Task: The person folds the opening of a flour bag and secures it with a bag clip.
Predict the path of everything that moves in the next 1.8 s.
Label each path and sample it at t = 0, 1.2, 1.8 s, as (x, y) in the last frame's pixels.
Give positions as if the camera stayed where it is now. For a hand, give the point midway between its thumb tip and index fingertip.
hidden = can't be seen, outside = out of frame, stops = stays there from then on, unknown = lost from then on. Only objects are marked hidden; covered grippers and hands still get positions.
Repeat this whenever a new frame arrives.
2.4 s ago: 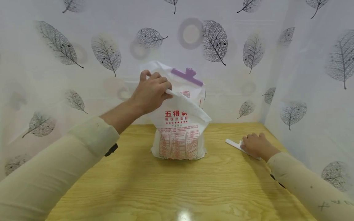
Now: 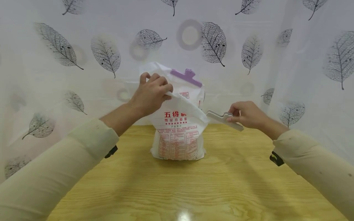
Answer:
white bag clip: (226, 120) (208, 116) (197, 111)
right hand: (229, 119) (212, 114) (202, 109)

